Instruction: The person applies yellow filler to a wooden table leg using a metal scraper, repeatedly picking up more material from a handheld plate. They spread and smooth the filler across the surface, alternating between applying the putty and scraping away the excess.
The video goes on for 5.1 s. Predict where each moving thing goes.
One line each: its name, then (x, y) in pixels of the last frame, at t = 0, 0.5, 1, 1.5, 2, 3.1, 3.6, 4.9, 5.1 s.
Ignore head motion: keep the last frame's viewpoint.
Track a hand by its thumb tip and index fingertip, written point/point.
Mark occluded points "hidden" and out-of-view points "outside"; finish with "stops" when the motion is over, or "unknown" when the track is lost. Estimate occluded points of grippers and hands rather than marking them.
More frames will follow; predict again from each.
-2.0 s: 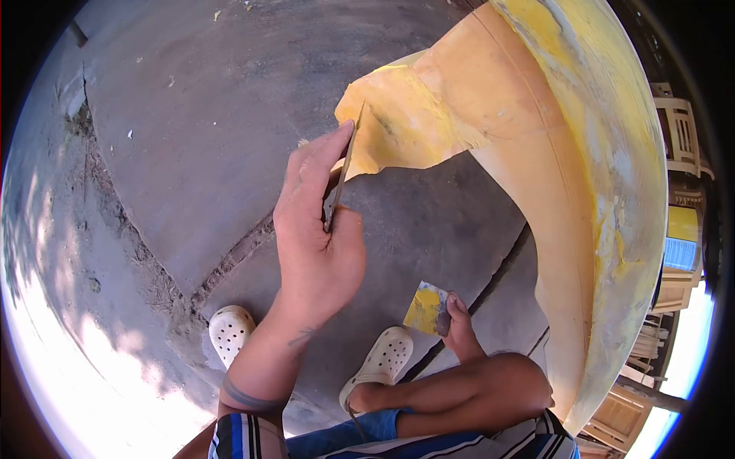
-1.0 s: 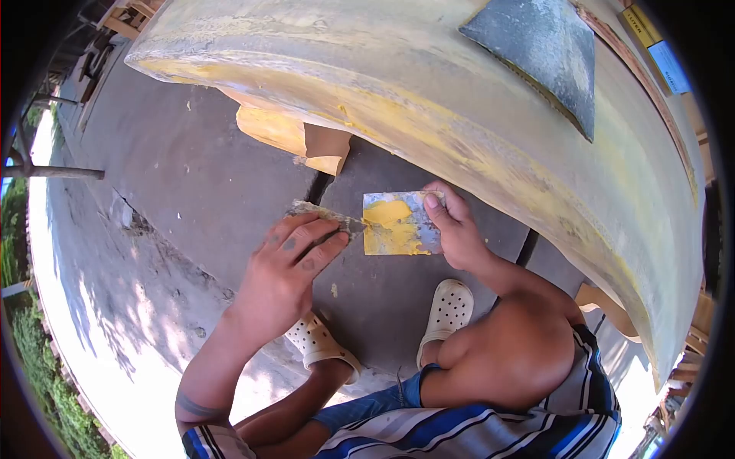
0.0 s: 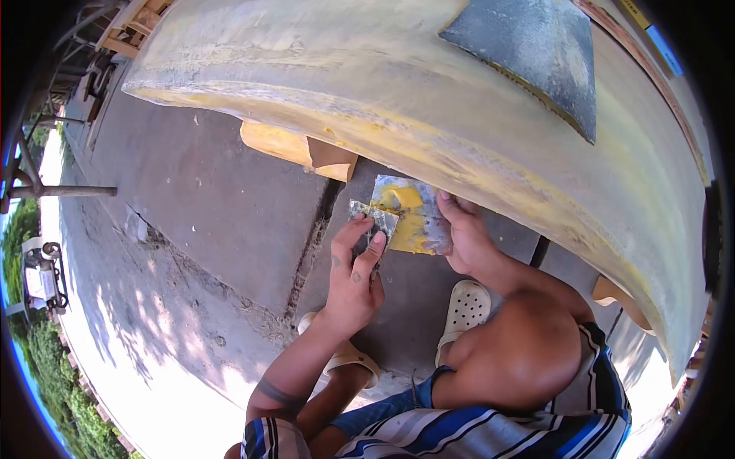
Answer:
dark metal scraper: (371, 229) (355, 228) (380, 243) (369, 256) (441, 253) (271, 222) (234, 179) (218, 170) (215, 147)
metal plate with yellow filler: (411, 215) (412, 219) (419, 220) (463, 254) (541, 380) hidden (698, 188) (691, 189) (694, 193)
left hand: (362, 269)/(384, 232) (327, 263)/(363, 217) (354, 268)/(388, 233) (336, 265)/(380, 225) (422, 240)/(463, 240) (287, 242)/(247, 201) (249, 198)/(238, 155) (224, 190)/(212, 143) (224, 173)/(198, 135)
right hand: (442, 190)/(423, 184) (441, 197)/(433, 194) (438, 197)/(433, 203) (489, 226)/(479, 233) (594, 337)/(571, 345) unknown

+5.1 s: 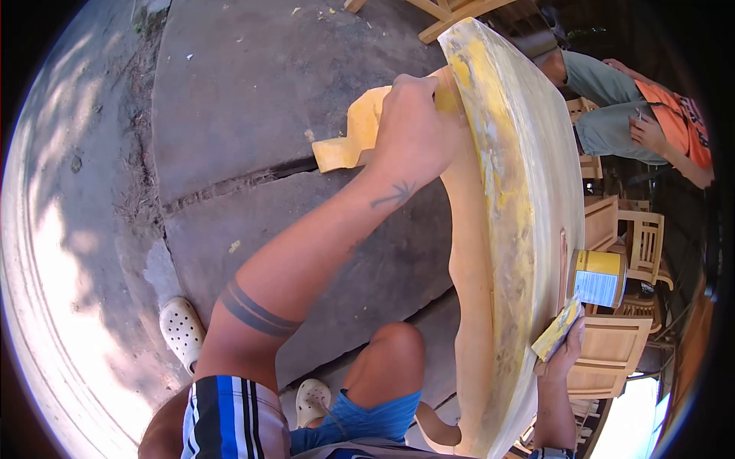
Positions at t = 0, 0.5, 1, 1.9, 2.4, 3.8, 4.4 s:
dark metal scraper: (436, 101) (411, 125) (442, 107) (441, 88) (408, 98) (412, 75) (374, 80)
left hand: (422, 112)/(433, 81) (410, 137)/(416, 110) (439, 124)/(456, 118) (431, 106)/(444, 90) (407, 78)/(425, 67) (397, 113)/(435, 105) (368, 116)/(400, 109)

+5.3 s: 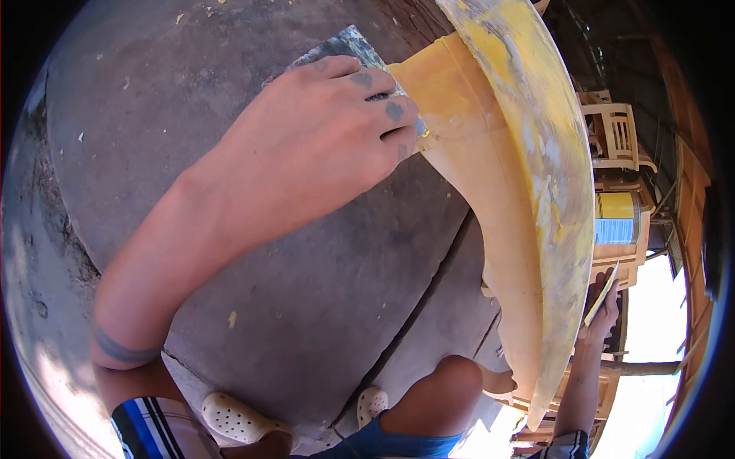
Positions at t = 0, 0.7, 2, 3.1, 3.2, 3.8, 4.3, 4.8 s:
dark metal scraper: (356, 75) (365, 194) (268, 118) (254, 166) (322, 197) (468, 171) (446, 150) (492, 275)
left hand: (359, 147)/(393, 129) (365, 211)/(362, 146) (252, 96)/(265, 84) (224, 155)/(220, 120) (293, 195)/(291, 143) (486, 209)/(505, 155) (436, 194)/(450, 135) (460, 292)/(509, 257)

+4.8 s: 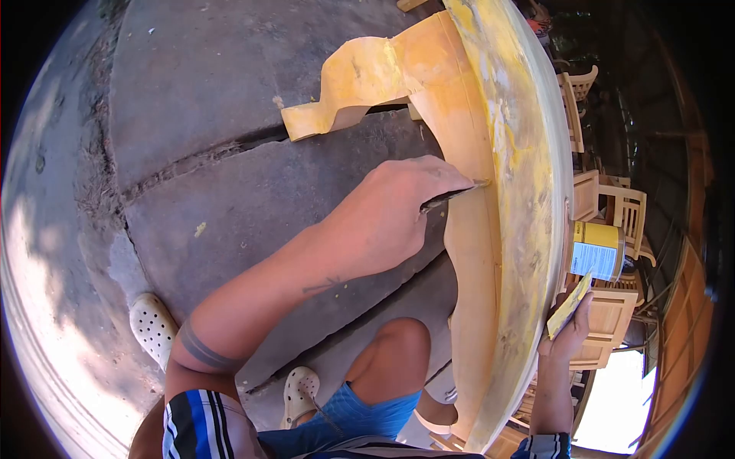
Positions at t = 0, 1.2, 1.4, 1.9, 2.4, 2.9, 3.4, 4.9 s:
dark metal scraper: (448, 195) (413, 94) (460, 132) (400, 131) (451, 225) (463, 174) (444, 180) (452, 260)
left hand: (413, 205)/(467, 181) (399, 123)/(424, 86) (441, 154)/(460, 105) (378, 151)/(417, 100) (425, 264)/(472, 225) (423, 186)/(475, 158) (420, 196)/(461, 155) (461, 295)/(492, 262)

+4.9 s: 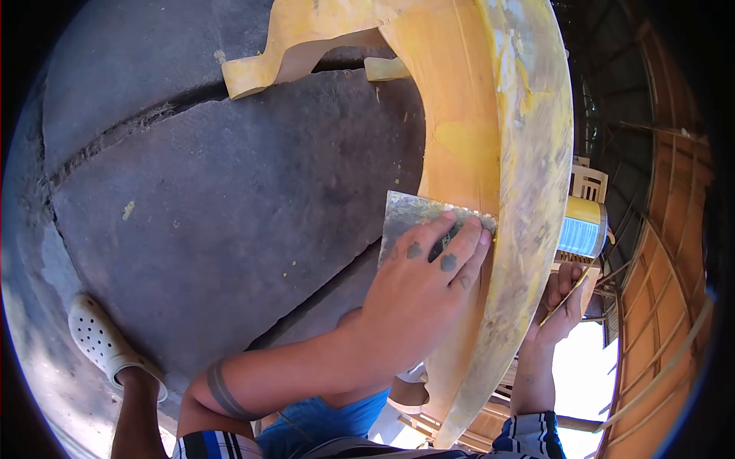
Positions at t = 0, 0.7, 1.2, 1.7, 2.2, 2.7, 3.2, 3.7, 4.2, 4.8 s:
dark metal scraper: (431, 233) (439, 216) (423, 211) (407, 207) (404, 212) (401, 217) (438, 215) (416, 243) (411, 213) (398, 256)
metal plate with yellow filler: (565, 296) (565, 296) (565, 293) (575, 289) (575, 288) (564, 295) (552, 271) (555, 265) (564, 259) (564, 261)
left hand: (442, 277)/(485, 235) (432, 254)/(485, 216) (436, 201)/(465, 162) (448, 254)/(461, 211) (389, 135)/(445, 101) (359, 238)/(429, 186) (397, 229)/(466, 200) (388, 264)/(438, 214) (369, 231)/(439, 189) (361, 267)/(423, 234)
right hand: (587, 277)/(575, 269) (589, 278)/(576, 271) (591, 276)/(575, 266) (587, 275)/(575, 273) (585, 274)/(575, 275) (588, 276)/(573, 274) (581, 277)/(568, 251) stops

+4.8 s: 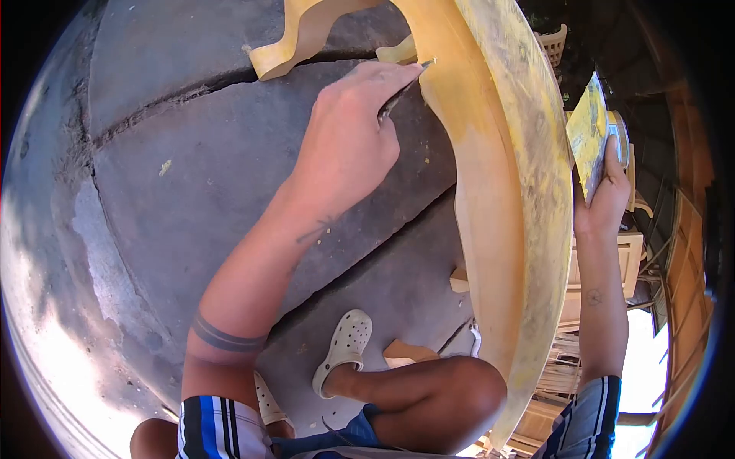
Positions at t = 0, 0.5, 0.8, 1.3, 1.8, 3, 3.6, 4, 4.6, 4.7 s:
dark metal scraper: (402, 92) (377, 60) (414, 153) (421, 88) (440, 73) (391, 50) (411, 7) (480, 122) (364, 64) (386, 74)
metal plate with yellow filler: (588, 138) (591, 140) (591, 141) (594, 145) (600, 150) (586, 153) (594, 151) (597, 150) (589, 146) (589, 145)
left hand: (372, 113)/(417, 65) (362, 76)/(393, 39) (383, 163)/(439, 138) (400, 118)/(456, 92) (434, 115)/(478, 109) (378, 91)/(426, 89) (372, 30)/(416, 6) (447, 132)/(477, 109) (354, 84)/(371, 40) (368, 92)/(390, 50)

